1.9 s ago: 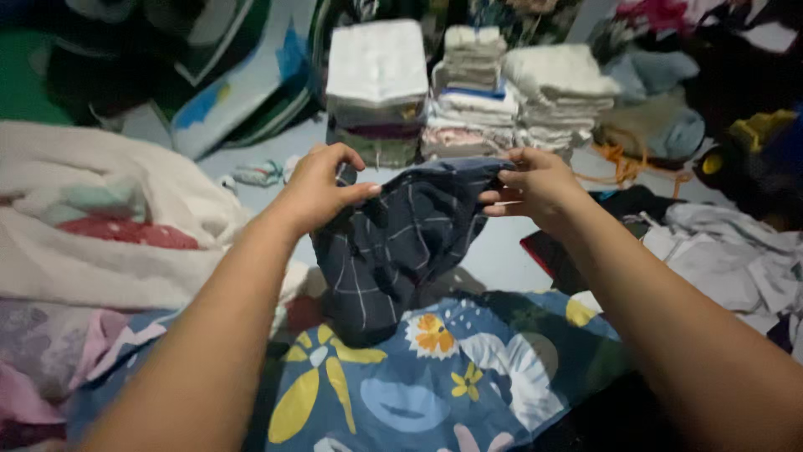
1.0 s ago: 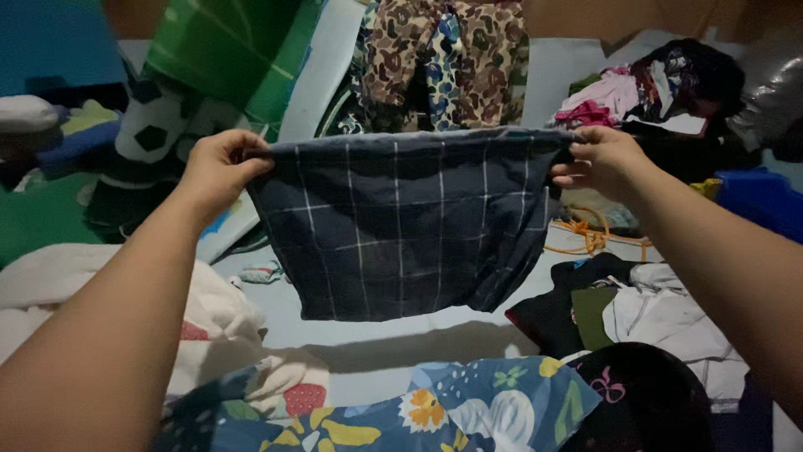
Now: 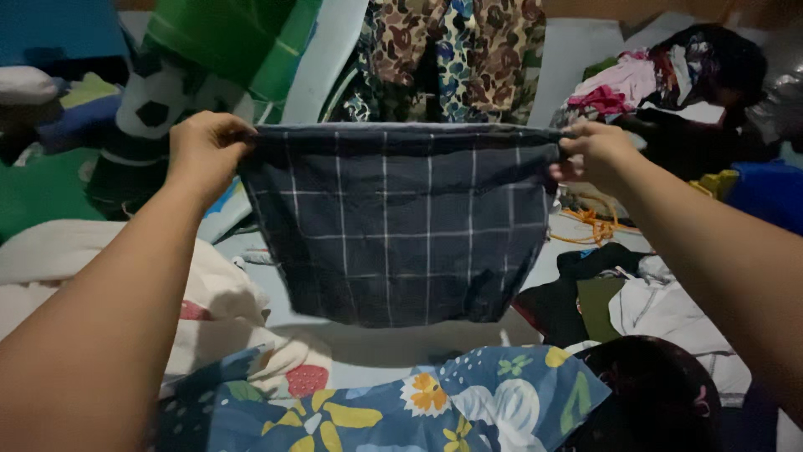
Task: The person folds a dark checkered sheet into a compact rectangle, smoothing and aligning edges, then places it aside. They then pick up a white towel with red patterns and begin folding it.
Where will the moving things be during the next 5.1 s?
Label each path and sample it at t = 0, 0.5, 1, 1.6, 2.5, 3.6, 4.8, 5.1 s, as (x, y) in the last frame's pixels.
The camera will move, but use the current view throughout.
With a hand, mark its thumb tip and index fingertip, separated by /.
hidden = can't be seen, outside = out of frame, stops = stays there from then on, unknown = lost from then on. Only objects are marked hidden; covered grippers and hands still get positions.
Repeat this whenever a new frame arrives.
dark checkered sheet: (401, 223) (403, 242) (444, 281) (430, 291) (376, 256) (374, 281) stops
left hand: (247, 146)/(250, 132) (273, 208)/(267, 186) (442, 200)/(433, 188) (415, 177)/(410, 179) (299, 165)/(290, 180) (271, 166)/(266, 182) (279, 174)/(277, 182) (276, 175)/(269, 190)
right hand: (566, 144)/(562, 137) (532, 149)/(526, 138) (434, 182)/(436, 167) (441, 240)/(451, 228) (489, 267)/(490, 250) (482, 243)/(488, 252) (485, 224)/(483, 219) (491, 208)/(487, 211)

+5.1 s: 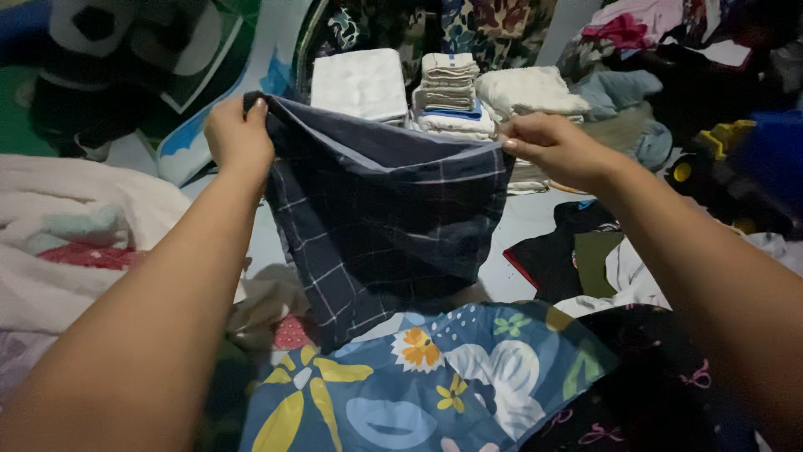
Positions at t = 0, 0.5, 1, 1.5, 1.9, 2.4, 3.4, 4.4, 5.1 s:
dark checkered sheet: (380, 226) (382, 222) (401, 204) (417, 152) (414, 167) (408, 176) (393, 157) (402, 263) (405, 282)
left hand: (261, 100)/(253, 117) (264, 102)/(259, 113) (278, 71)/(274, 78) (288, 4)/(301, 10) (292, 20)/(303, 27) (292, 30)/(303, 36) (271, 61)/(284, 62) (283, 231)/(289, 235) (300, 243)/(311, 247)
right hand: (505, 145)/(499, 149) (506, 172)/(509, 167) (546, 119)/(553, 110) (587, 52)/(585, 29) (568, 73)/(570, 50) (565, 86)/(553, 64) (522, 81)/(529, 64) (538, 208)/(524, 207) (516, 245)/(499, 245)

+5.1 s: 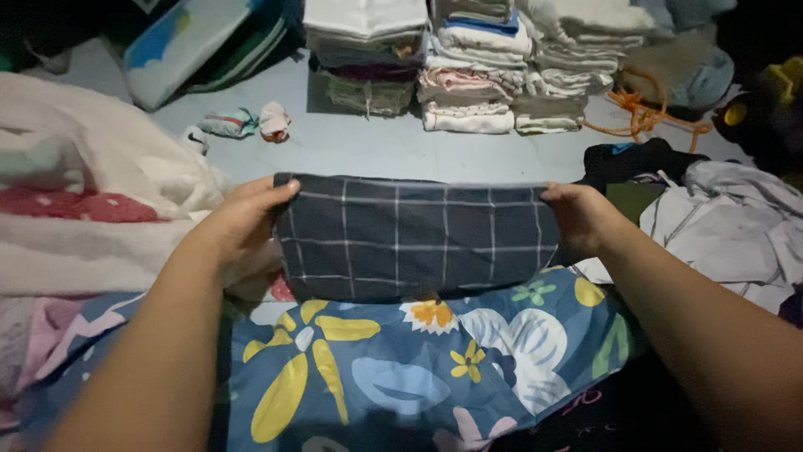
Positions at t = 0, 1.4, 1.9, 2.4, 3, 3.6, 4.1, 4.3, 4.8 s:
dark checkered sheet: (417, 236) (409, 226) (409, 234) (406, 238) (407, 239) (410, 239) (411, 240) (405, 222) (397, 203)
left hand: (294, 188)/(307, 193) (325, 238)/(326, 239) (318, 252)/(325, 253) (315, 254)/(321, 256) (314, 254)/(322, 255) (318, 253)/(324, 252) (330, 233)/(318, 240) (324, 211)/(327, 217) (333, 215)/(311, 188)
right hand: (547, 197)/(525, 195) (495, 206)/(492, 224) (501, 200)/(496, 203) (507, 228)/(506, 234) (505, 233)/(506, 242) (506, 233)/(500, 236) (482, 227)/(490, 241) (482, 197)/(481, 192) (505, 201)/(506, 215)

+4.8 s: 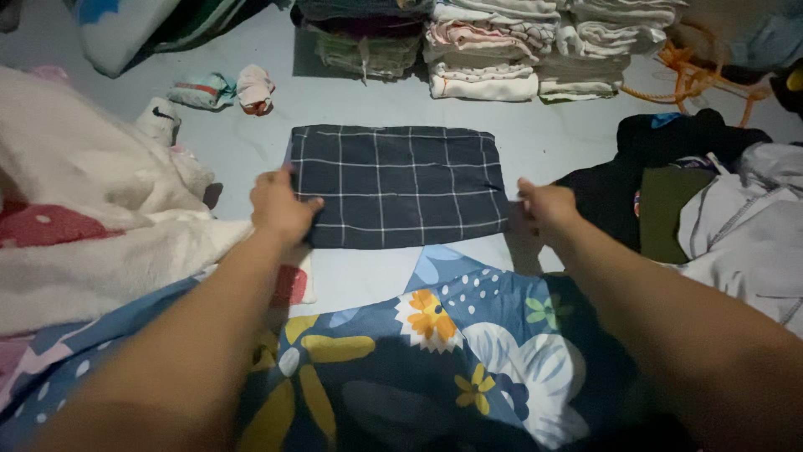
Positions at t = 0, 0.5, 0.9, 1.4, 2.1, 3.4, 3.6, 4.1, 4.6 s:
dark checkered sheet: (395, 186) (385, 187) (388, 189) (385, 194) (390, 204) (390, 209) (391, 213) (394, 207) (401, 211)
left hand: (320, 202)/(293, 170) (445, 208)/(440, 190) (444, 200)/(452, 190) (452, 187)/(458, 170) (464, 172)/(480, 167) (482, 181)/(477, 142) (460, 216)/(457, 180) (440, 218)/(438, 175) (381, 231)/(374, 199)
right hand: (521, 183)/(521, 198) (469, 213)/(467, 188) (467, 239)/(433, 212) (466, 260)/(462, 235) (479, 273)/(481, 262) (482, 274)/(497, 283) (488, 264)/(499, 271) (459, 231)/(470, 189) (432, 243)/(455, 203)

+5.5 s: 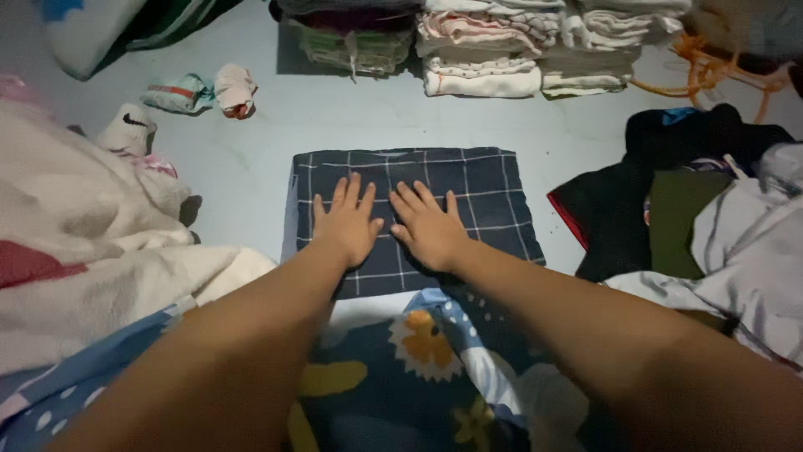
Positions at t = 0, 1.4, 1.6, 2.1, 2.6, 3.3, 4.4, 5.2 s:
dark checkered sheet: (408, 220) (411, 220) (409, 222) (411, 229) (409, 237) (417, 232) (410, 212) (407, 214)
left hand: (380, 222)/(370, 185) (381, 194)/(397, 161) (396, 201)/(415, 177) (392, 191)/(415, 178) (395, 208)/(439, 191) (322, 198)/(329, 193) (312, 161)/(302, 136) (385, 211)/(351, 165)
right hand: (393, 230)/(393, 193) (490, 192)/(483, 179) (491, 194)/(486, 181) (504, 178)/(497, 160) (520, 188)/(494, 178) (545, 176)/(541, 153) (509, 157)/(524, 145) (448, 185)/(463, 153)

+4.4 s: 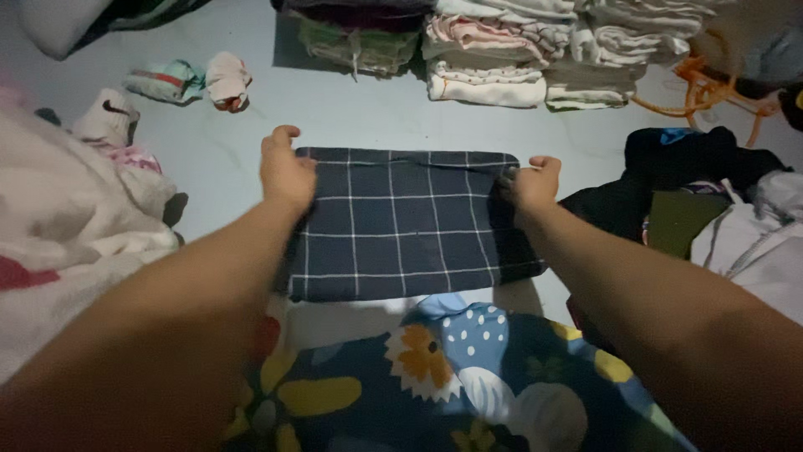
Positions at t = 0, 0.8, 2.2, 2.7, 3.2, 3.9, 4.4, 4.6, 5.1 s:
dark checkered sheet: (409, 223) (406, 225) (417, 224) (415, 202) (411, 206) (410, 223) (373, 208) (381, 210) (379, 227)
left hand: (309, 163)/(299, 135) (384, 221)/(350, 169) (392, 244)/(372, 202) (386, 227)/(372, 181) (351, 251)/(349, 205) (377, 270)/(375, 226) (339, 176)/(362, 191) (360, 163)/(379, 177) (421, 174)/(415, 176)
right hand: (515, 172)/(531, 161) (451, 198)/(468, 165) (454, 234)/(460, 201) (465, 219)/(466, 184) (497, 237)/(518, 221) (521, 210)/(518, 184) (383, 218)/(356, 185) (407, 210)/(389, 169) (418, 253)/(397, 223)

